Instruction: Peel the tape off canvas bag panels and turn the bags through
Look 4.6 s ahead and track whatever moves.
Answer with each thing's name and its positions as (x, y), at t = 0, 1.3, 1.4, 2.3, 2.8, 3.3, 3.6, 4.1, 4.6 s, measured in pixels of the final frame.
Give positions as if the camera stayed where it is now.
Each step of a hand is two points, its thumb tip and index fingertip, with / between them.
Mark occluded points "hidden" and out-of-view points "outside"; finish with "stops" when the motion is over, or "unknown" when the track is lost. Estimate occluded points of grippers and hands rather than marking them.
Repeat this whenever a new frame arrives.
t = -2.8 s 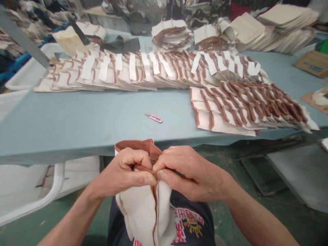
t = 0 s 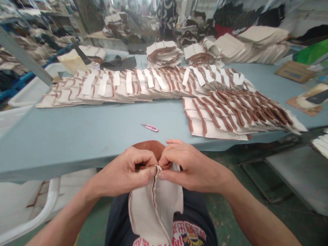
cream canvas bag with brown lining: (155, 191) (148, 196) (149, 196) (161, 189) (160, 192) (156, 195) (154, 196) stops
left hand: (153, 171)/(145, 180) (138, 176)/(138, 187) (139, 175)/(140, 186) (140, 176)/(153, 179) (142, 179)/(153, 177) (144, 178)/(145, 185) (144, 177)/(142, 187) (142, 181)/(143, 187) (141, 179)/(143, 189)
right hand: (156, 174)/(164, 176) (152, 173)/(153, 177) (153, 173)/(155, 176) (156, 178)/(160, 177) (155, 180)/(159, 177) (155, 177)/(153, 182) (155, 180)/(154, 184) (149, 172)/(158, 184) (148, 173)/(161, 181)

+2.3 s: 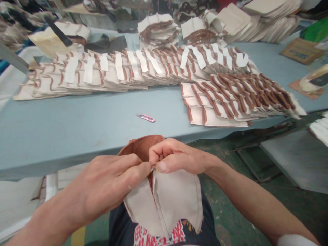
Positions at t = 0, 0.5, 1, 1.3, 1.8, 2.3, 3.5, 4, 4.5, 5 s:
cream canvas bag with brown lining: (159, 186) (157, 188) (154, 191) (152, 192) (150, 193) (150, 192) (148, 190) (149, 190) (147, 191) (146, 194)
left hand: (135, 173)/(150, 175) (137, 175)/(149, 172) (140, 174)/(142, 180) (140, 173)/(138, 183) stops
right hand: (152, 175)/(157, 172) (152, 176)/(156, 172) (151, 172)/(150, 178) (152, 175)/(152, 179) (145, 168)/(155, 179) (144, 169)/(159, 175) (145, 175)/(152, 180) (146, 172)/(151, 176) (144, 176)/(151, 180) (143, 176)/(150, 183)

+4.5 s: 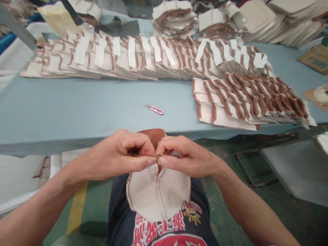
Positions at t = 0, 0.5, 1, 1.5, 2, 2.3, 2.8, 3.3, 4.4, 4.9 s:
cream canvas bag with brown lining: (158, 178) (157, 180) (156, 180) (154, 181) (153, 180) (154, 179) (154, 178) (154, 177) (152, 182) (152, 182)
left hand: (153, 159)/(145, 167) (147, 158)/(148, 167) (149, 159)/(141, 164) (145, 168)/(133, 169) (141, 156)/(140, 168) (140, 159)/(144, 163) (140, 161)/(141, 167) (133, 162)/(148, 161) (140, 172)/(141, 180) (143, 173)/(134, 190)
right hand: (156, 163)/(162, 168) (154, 163)/(160, 171) (153, 162)/(158, 169) (148, 166)/(152, 170) (151, 160)/(155, 164) (153, 162)/(157, 165) (152, 161)/(156, 165) (153, 157)/(158, 162) (153, 168)/(154, 174) (154, 171)/(159, 182)

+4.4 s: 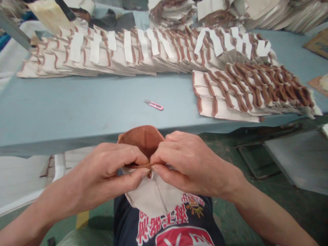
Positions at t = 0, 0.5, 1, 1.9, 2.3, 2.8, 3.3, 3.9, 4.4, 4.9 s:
cream canvas bag with brown lining: (153, 176) (153, 176) (159, 182) (175, 174) (169, 170) (164, 167) (165, 170) (167, 171) (177, 170) (155, 176)
left hand: (141, 167)/(142, 175) (143, 167)/(135, 185) (153, 162)/(150, 179) (174, 156)/(159, 168) (171, 143)/(153, 154) (152, 137)/(145, 155) (170, 145)/(150, 158) (163, 155)/(151, 170) (170, 182)/(146, 196) unknown
right hand: (153, 162)/(155, 169) (155, 165)/(160, 176) (159, 157)/(166, 163) (169, 160)/(182, 165) (170, 149)/(181, 161) (170, 142)/(176, 153) (166, 145)/(174, 153) (171, 151)/(172, 155) (193, 134)/(171, 146) (176, 141)/(182, 149)

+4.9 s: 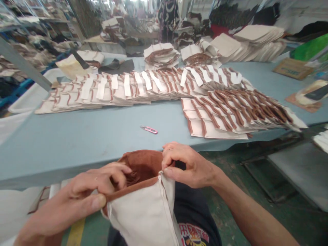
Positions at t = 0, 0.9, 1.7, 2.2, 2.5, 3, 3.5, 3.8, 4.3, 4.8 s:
cream canvas bag with brown lining: (143, 204) (159, 197) (158, 196) (157, 197) (156, 200) (158, 199) (155, 197) (155, 196) (156, 197) (157, 200)
right hand: (162, 168)/(169, 175) (154, 160)/(161, 166) (149, 179)/(156, 176) (154, 173)/(155, 177) (152, 174)/(154, 179) (152, 174)/(156, 178) (148, 170)/(157, 174) (148, 168)/(158, 173) (149, 169)/(159, 173) (149, 182)/(156, 182)

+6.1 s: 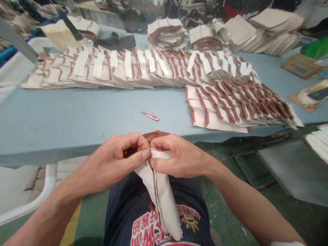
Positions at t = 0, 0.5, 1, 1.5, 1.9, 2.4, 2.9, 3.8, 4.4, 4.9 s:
cream canvas bag with brown lining: (157, 180) (158, 182) (158, 181) (159, 177) (160, 176) (165, 171) (173, 173) (165, 170) (161, 166) (162, 171)
left hand: (150, 150)/(143, 160) (152, 154)/(145, 165) (149, 158)/(146, 167) (147, 157)/(143, 166) (150, 155)/(150, 164) (154, 168)/(166, 150) (158, 174)/(171, 156) (162, 151)/(157, 163) (156, 150)/(152, 165) (161, 154)/(145, 169)
right hand: (152, 161)/(159, 162) (152, 165)/(159, 165) (152, 163)/(163, 167) (154, 157)/(161, 165) (158, 157)/(161, 164) (163, 154)/(163, 159) (167, 158)/(177, 162) (164, 155)/(169, 161) (163, 152)/(178, 163) (167, 162)/(173, 171)

